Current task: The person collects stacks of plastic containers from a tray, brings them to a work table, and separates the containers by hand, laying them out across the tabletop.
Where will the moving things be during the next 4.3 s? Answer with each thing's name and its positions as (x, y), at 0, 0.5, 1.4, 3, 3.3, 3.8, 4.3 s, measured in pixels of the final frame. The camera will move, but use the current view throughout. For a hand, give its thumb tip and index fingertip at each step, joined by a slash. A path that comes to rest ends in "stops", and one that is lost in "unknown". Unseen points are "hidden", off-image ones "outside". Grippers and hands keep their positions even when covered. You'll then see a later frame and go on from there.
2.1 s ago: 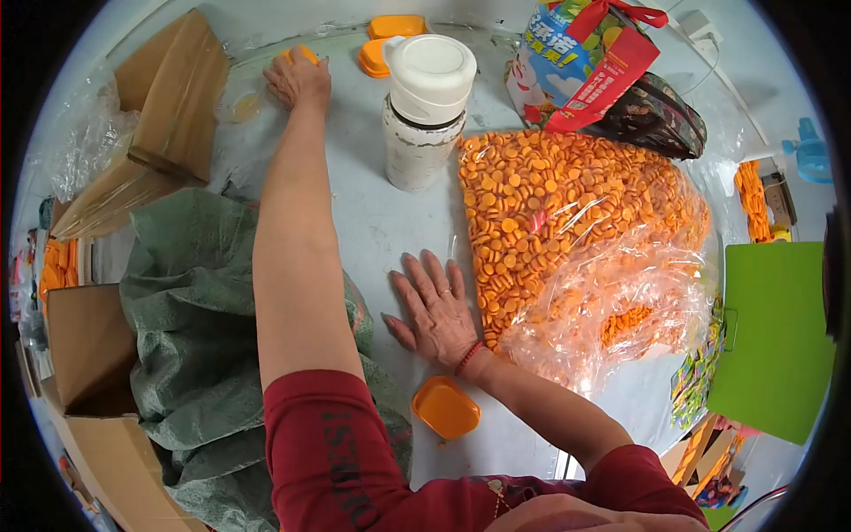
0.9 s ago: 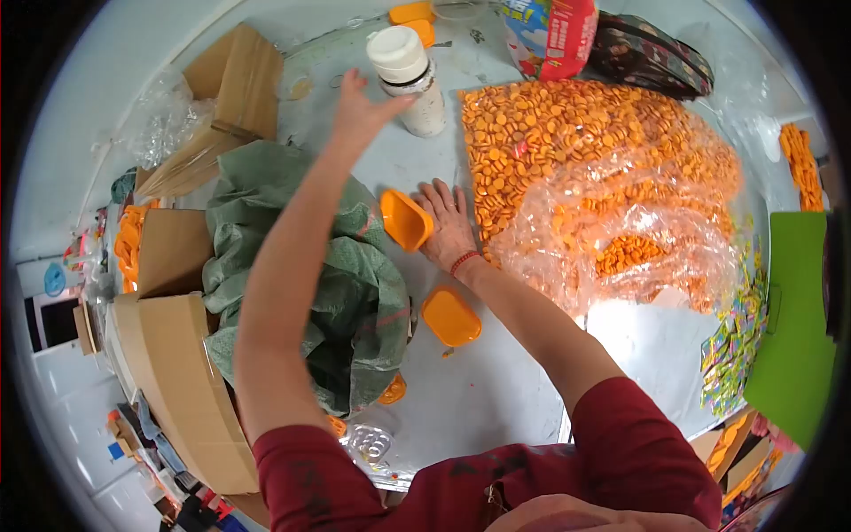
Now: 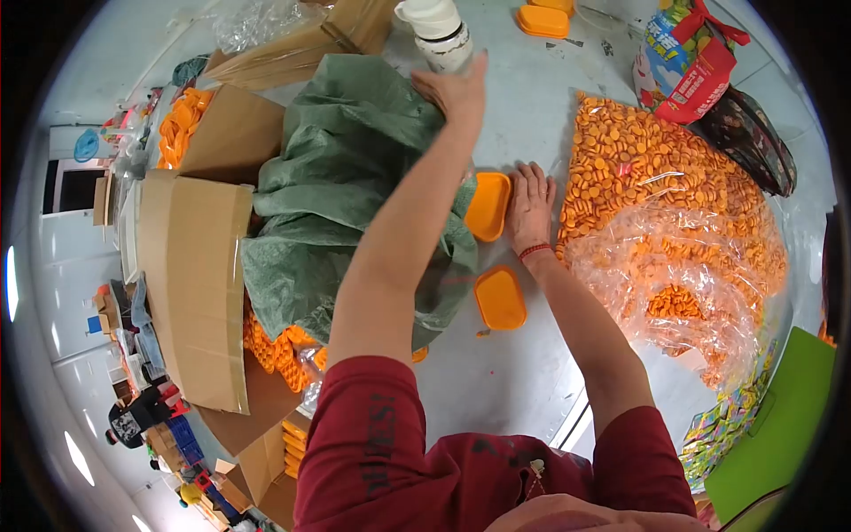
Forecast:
orange plastic container: (543, 21) (543, 21) (552, 18) (523, 121) (524, 121) (530, 121) hidden
orange plastic container: (552, 4) (552, 4) (552, 4) hidden hidden (516, 76) hidden
left hand: (480, 59)/(408, 59) (525, 128)/(501, 102) (527, 126)/(497, 101) (530, 130)/(502, 98) (527, 126)/(500, 98) (539, 142)/(498, 96) unknown
right hand: (517, 193)/(516, 174) (523, 62)/(531, 44) (529, 29)/(534, 4) (538, 12)/(549, 7) (543, 18)/(548, 9) (519, 84)/(524, 59) unknown

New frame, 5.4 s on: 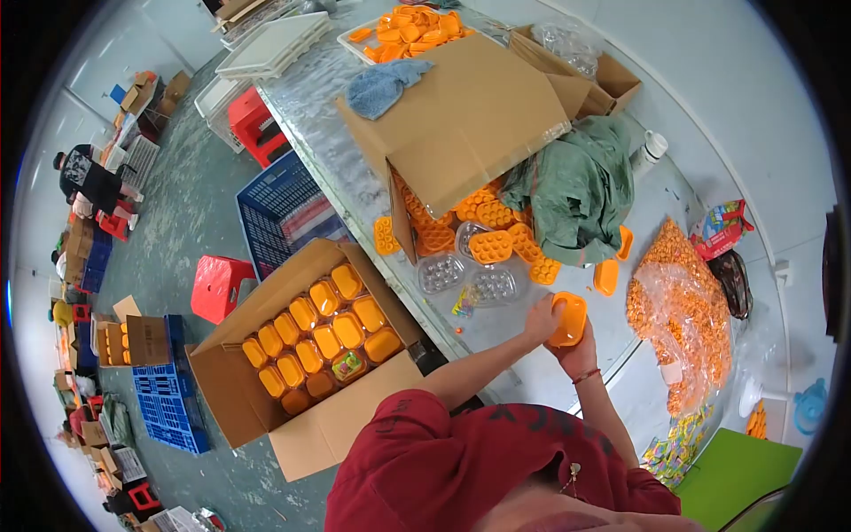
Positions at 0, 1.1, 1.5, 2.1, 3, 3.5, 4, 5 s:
orange plastic container: hidden (595, 418) (568, 398) (563, 350) (563, 350) hidden hidden hidden
red stool with brown cushion: hidden hidden hidden (408, 431) (394, 478) (359, 468) stops
left hand: (561, 304)/(556, 299) (588, 412)/(586, 406) (540, 431)/(536, 416) (453, 437)/(442, 433) (380, 479)/(378, 482) (375, 515)/(384, 516) (315, 530)/(318, 530) (178, 420)/(180, 422)
right hand: (585, 315)/(566, 307) (607, 419)/(603, 411) (576, 399)/(571, 393) (491, 421)/(490, 415) (372, 461)/(378, 459) (331, 496)/(340, 494) (272, 520)/(279, 517) (155, 379)/(157, 382)

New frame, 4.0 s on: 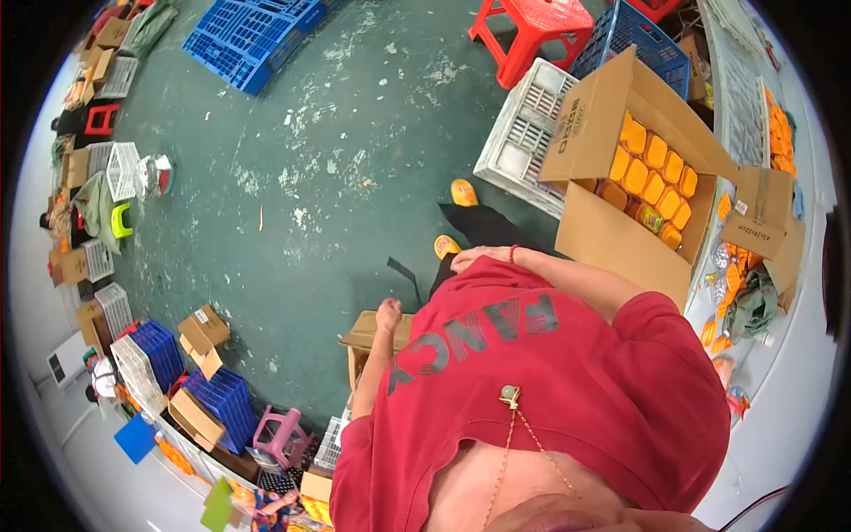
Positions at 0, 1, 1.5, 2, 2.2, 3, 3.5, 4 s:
left hand: (398, 299)/(394, 300) (305, 30)/(301, 35) outside outside unknown
right hand: (459, 273)/(453, 272) outside outside outside outside outside (694, 10)/(685, 7) (680, 4)/(673, 4)

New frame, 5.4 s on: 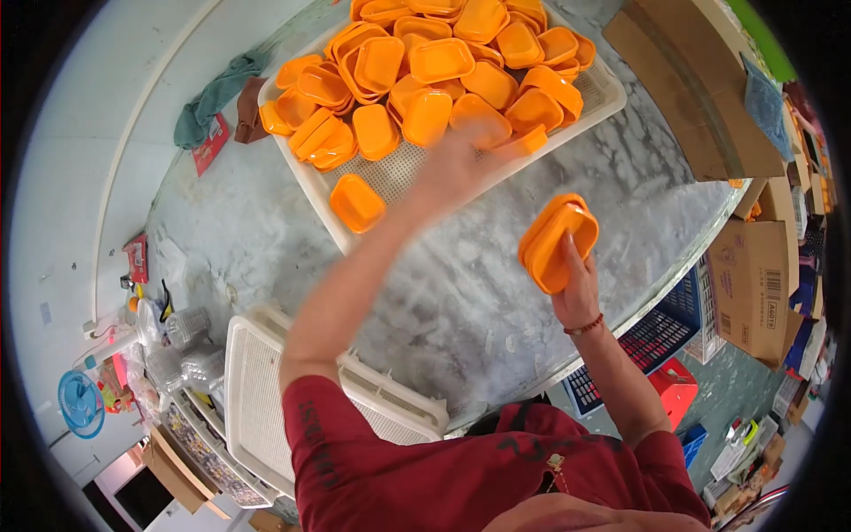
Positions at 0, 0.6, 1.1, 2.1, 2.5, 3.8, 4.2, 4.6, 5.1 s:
stack of orange containers: (558, 243) (552, 298) (586, 275) (618, 317) (625, 381) (657, 520) (690, 498) (745, 447) (786, 377)
stack of orange containers: hidden hidden hidden (552, 50) (516, 43) (671, 492) (710, 478) (738, 440) (789, 369)
left hand: (495, 142)/(484, 121) (373, 45)/(352, 41) (530, 133)/(507, 114) (540, 91)/(561, 73) (524, 51)/(493, 45) (674, 490)/(671, 483) (711, 477)/(709, 471) (739, 439)/(735, 435) (790, 366)/(786, 364)
right hand: (570, 240)/(560, 224) (562, 288)/(552, 283) (607, 264)/(602, 236) (641, 315)/(625, 300) (640, 371)/(624, 360) (660, 525)/(661, 516) (692, 502)/(692, 494) (748, 449)/(748, 443) (790, 376)/(787, 372)

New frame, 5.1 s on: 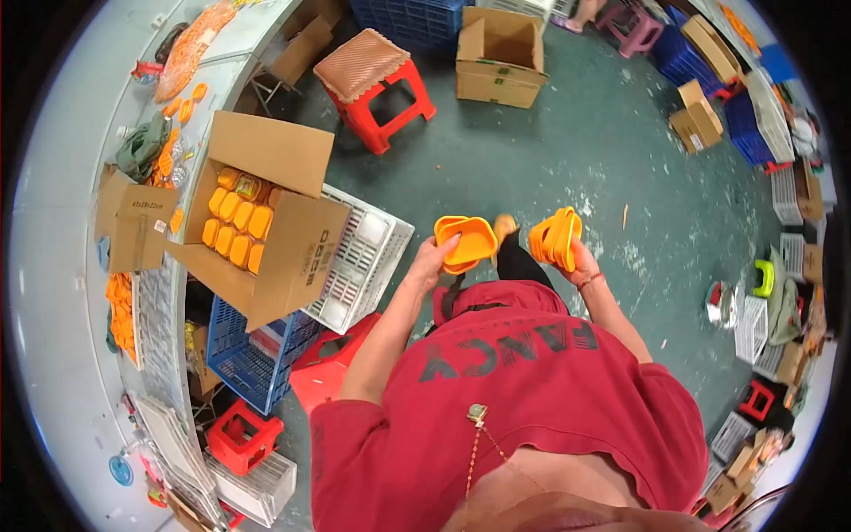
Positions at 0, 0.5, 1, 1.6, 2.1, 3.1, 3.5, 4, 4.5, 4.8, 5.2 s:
stack of orange containers: (556, 238) (447, 49) (407, 14) outside (297, 7) (186, 86) (206, 70) (261, 17) (269, 13) outside (256, 8)
stack of orange containers: (465, 242) (405, 107) (326, 58) (315, 20) (201, 79) (171, 118) stops
red stool with brown cushion: (375, 88) (375, 88) (375, 88) (375, 88) (375, 88) (375, 88) (375, 88) (375, 88) (351, 96) hidden hidden
left hand: (457, 237)/(458, 236) (392, 97)/(398, 104) (316, 52)/(325, 58) (304, 16)/(310, 22) (195, 79)/(196, 87) (197, 88)/(189, 92) (202, 58)/(195, 56) (265, 11)/(254, 11) (328, 68)/(330, 71) (317, 74)/(319, 76) (289, 52)/(289, 54)
right hand: (570, 228)/(553, 225) (443, 22)/(433, 31) outside outside (276, 0)/(275, 7) (185, 73)/(184, 78) (199, 56)/(199, 61) (251, 3)/(249, 10) (253, 2)/(254, 10) outside outside/(239, 7)

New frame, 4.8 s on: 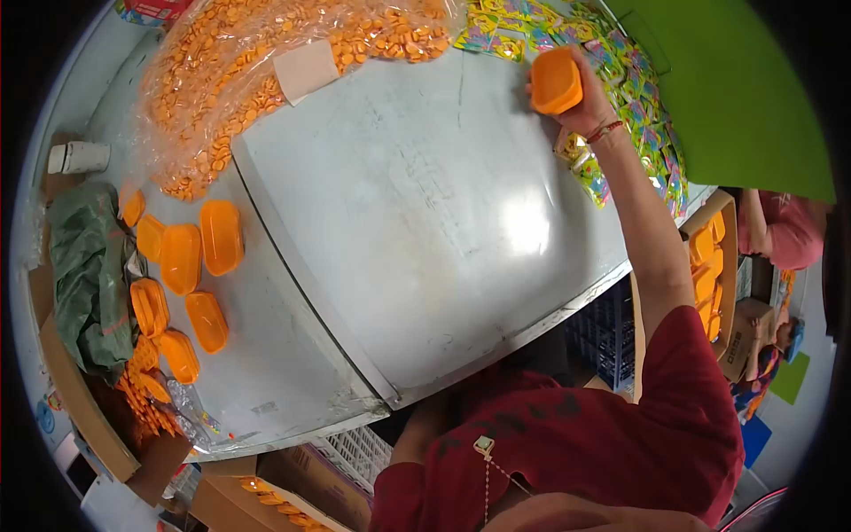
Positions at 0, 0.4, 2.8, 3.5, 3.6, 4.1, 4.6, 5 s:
stack of orange containers: (556, 81) (507, 145) (516, 211) stops
clear bag of orange discs: (259, 73) (259, 73) hidden (285, 13) (285, 33) (293, 27) (307, 16) (303, 38)
left hand: (445, 391)/(445, 376) (445, 305)/(441, 287) unknown
right hand: (567, 53)/(532, 61) (529, 108)/(487, 124) unknown

